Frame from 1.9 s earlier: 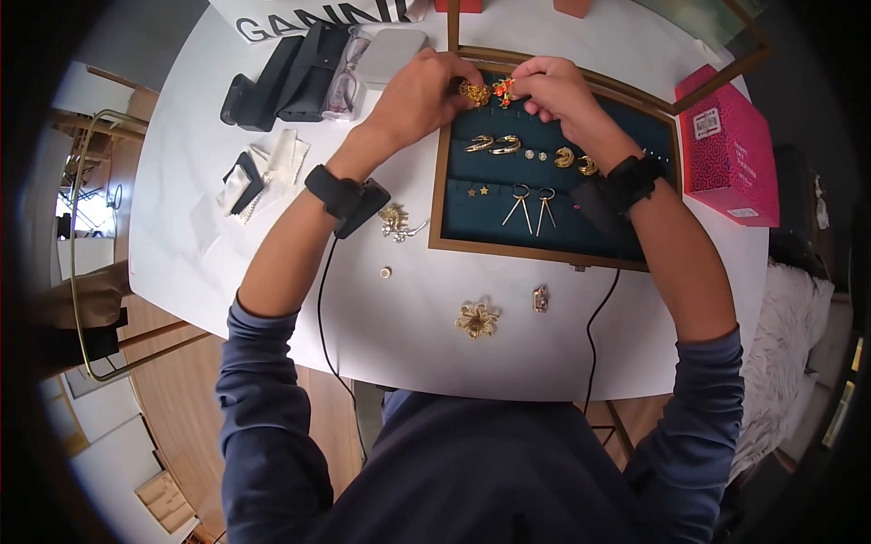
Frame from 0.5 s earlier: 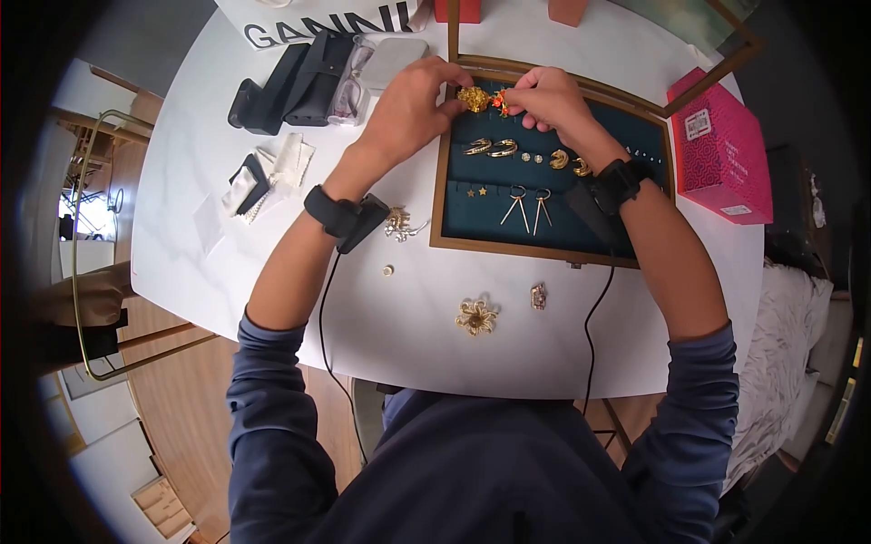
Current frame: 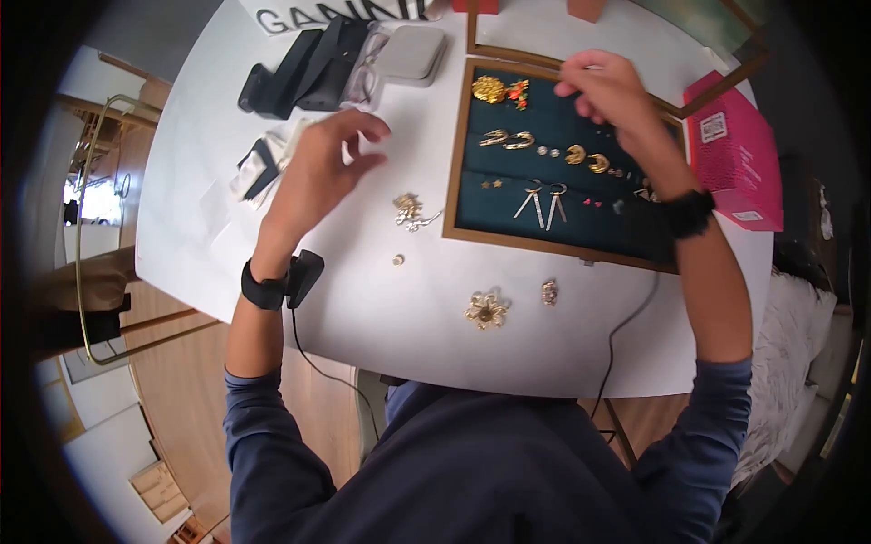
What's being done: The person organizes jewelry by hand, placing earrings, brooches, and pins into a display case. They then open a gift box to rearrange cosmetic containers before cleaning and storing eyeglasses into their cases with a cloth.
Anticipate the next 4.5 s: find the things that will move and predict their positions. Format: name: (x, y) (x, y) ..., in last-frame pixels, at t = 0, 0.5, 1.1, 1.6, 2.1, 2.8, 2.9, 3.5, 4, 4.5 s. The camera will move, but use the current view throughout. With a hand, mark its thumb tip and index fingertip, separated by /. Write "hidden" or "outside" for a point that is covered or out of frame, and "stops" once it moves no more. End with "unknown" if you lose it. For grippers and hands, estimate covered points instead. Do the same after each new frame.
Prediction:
silver branch brooch: (416, 220) (388, 211) (452, 167) (458, 241) (451, 264) (463, 271) stops
gold leaf-shaped brooch: (407, 205) (407, 205) (407, 205) (395, 246) (383, 236) stops
small oval jeweled brooch: (548, 291) (548, 291) (548, 291) (548, 291) (548, 291) (548, 291) (548, 291) (559, 94) (547, 94) (543, 94)
left hand: (384, 162)/(389, 139) (386, 219)/(395, 201) (445, 151)/(450, 158) (372, 254)/(397, 235) (358, 241)/(364, 235) (442, 318)/(441, 317) (435, 307)/(431, 308) (449, 97)/(441, 91) (517, 111)/(525, 77) (511, 97)/(517, 64)
right hand: (562, 73)/(560, 73) (561, 138)/(550, 131) (468, 173)/(460, 166) (475, 252)/(453, 242) (471, 292)/(453, 280) (574, 309)/(575, 279) (563, 316)/(564, 282) (566, 107)/(563, 81) (550, 105)/(549, 85) (544, 104)/(546, 84)

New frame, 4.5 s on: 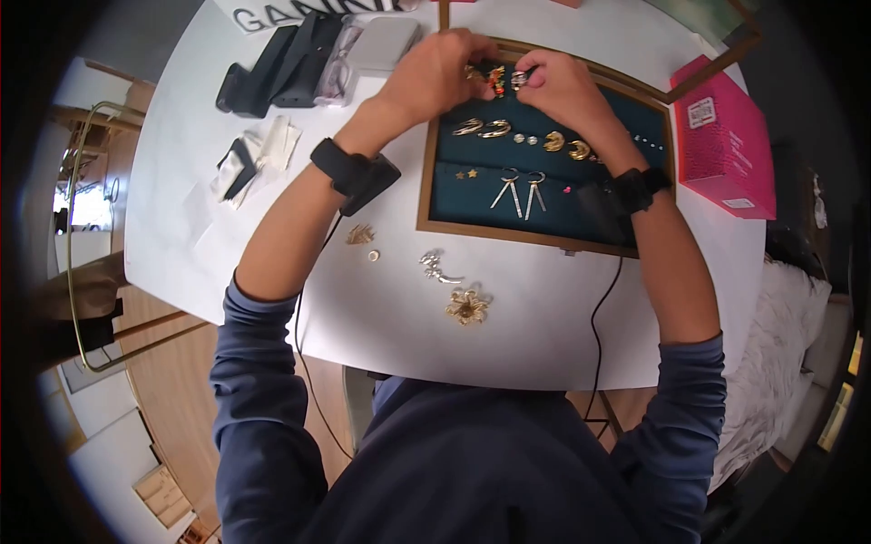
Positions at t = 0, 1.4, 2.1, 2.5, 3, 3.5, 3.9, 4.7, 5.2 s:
flower brooch with amber center: (468, 305) (480, 301) (503, 307) (512, 298) (563, 132) (561, 83) (559, 88) stops
left hand: (485, 85)/(491, 51) (350, 258)/(350, 249) (481, 321)/(483, 305) (491, 308)/(491, 293) (551, 130)/(547, 137) (560, 76)/(546, 77) (554, 80)/(537, 79) (414, 22)/(403, 39) (328, 255)/(330, 202)
right hand: (521, 91)/(523, 71) (487, 317)/(483, 290) (508, 329)/(508, 282) (519, 320)/(515, 273) (597, 145)/(574, 113) (577, 74)/(571, 76) (575, 88)/(576, 86) (576, 91)/(573, 90) (571, 81)/(568, 68)

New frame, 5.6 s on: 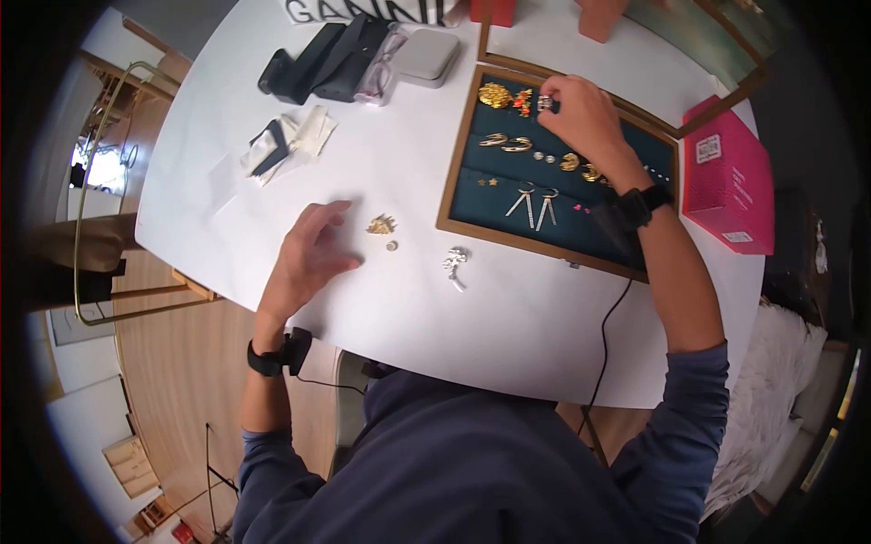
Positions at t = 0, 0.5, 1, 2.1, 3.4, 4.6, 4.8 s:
gold leaf-shaped brooch: (381, 224) (385, 229) (388, 233) (535, 160) (624, 131) stops
left hand: (356, 266)/(351, 208) (373, 243)/(381, 213) (374, 220)/(381, 213) (523, 162)/(532, 151) (403, 153)/(409, 158) (361, 213)/(365, 212) (369, 239)/(370, 224)
right hand: (548, 111)/(550, 94) (552, 107)/(556, 86) (490, 242)/(476, 230) (555, 161)/(542, 145) (633, 134)/(634, 134) (621, 137)/(618, 123) (631, 127)/(625, 110)

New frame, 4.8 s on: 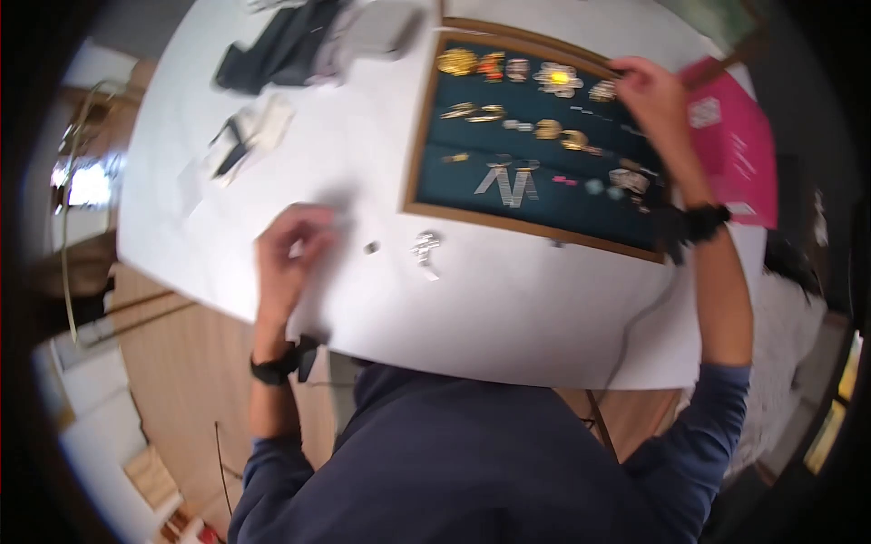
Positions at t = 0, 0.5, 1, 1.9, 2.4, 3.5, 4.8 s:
silver branch brooch: (427, 252) (421, 258) (481, 245) (626, 100) (648, 88) (648, 89) (631, 110)
left hand: (327, 235)/(326, 219) (362, 265)/(366, 250) (365, 265)/(368, 253) (363, 260)/(365, 251) (412, 188)/(423, 206) (650, 81)/(648, 75) (351, 61)/(363, 61)
right hand: (615, 87)/(608, 69) (446, 261)/(430, 241) (504, 242)/(493, 233) (635, 95)/(633, 90) (663, 85)/(655, 82) (656, 92)/(651, 78) (635, 105)/(637, 109)

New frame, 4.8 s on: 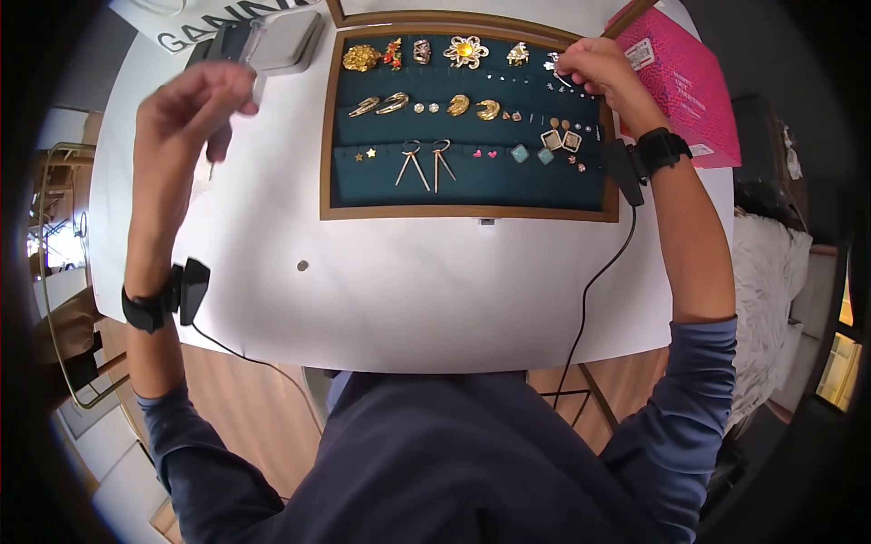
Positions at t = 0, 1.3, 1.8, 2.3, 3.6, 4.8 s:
small round pin: (302, 265) (555, 95) (575, 83) (588, 76) stops
left hand: (238, 87)/(251, 83) (547, 100)/(562, 91) (591, 77)/(596, 72) (597, 56)/(606, 57) (263, 219)/(241, 174) unknown
right hand: (558, 62)/(562, 66) (669, 308)/(665, 311) (665, 307)/(662, 309) (663, 309)/(663, 308) (662, 301)/(661, 295) outside

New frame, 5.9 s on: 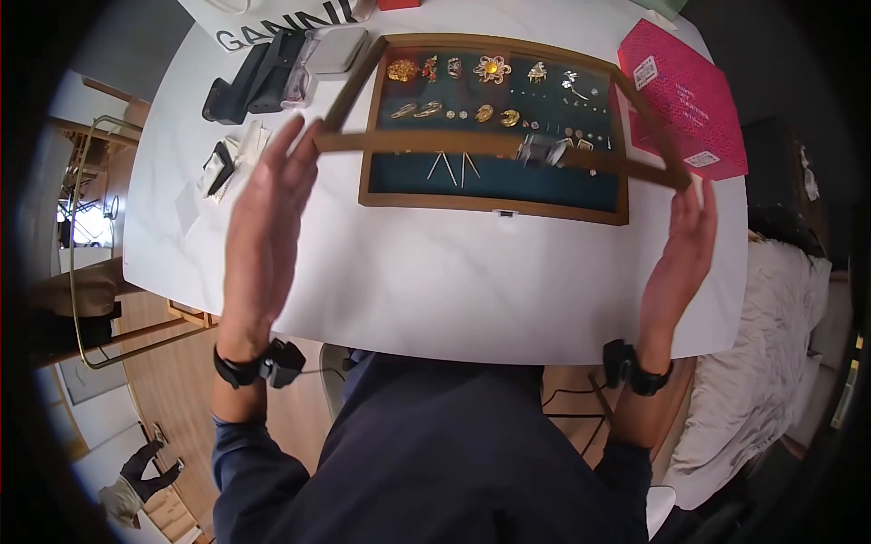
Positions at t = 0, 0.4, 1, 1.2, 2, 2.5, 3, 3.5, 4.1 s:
pink patterned gift box: (683, 101) (683, 101) (683, 101) (683, 101) (683, 101) (683, 101) (694, 166) (683, 272) (581, 148)
left hand: (260, 155)/(302, 122) (318, 204)/(335, 176) (376, 204)/(364, 161) (376, 205)/(371, 162) (371, 200)/(368, 159) (373, 199)/(370, 160) (692, 247)/(670, 177) (653, 337)/(637, 274) (489, 237)/(498, 193)
right hand: (693, 212)/(705, 178) (635, 244)/(653, 210) (606, 258)/(634, 206) (597, 259)/(628, 206) (587, 263)/(626, 217) (586, 264)/(621, 222) (743, 234)/(742, 212) (717, 351)/(719, 324) (681, 262)/(672, 231)

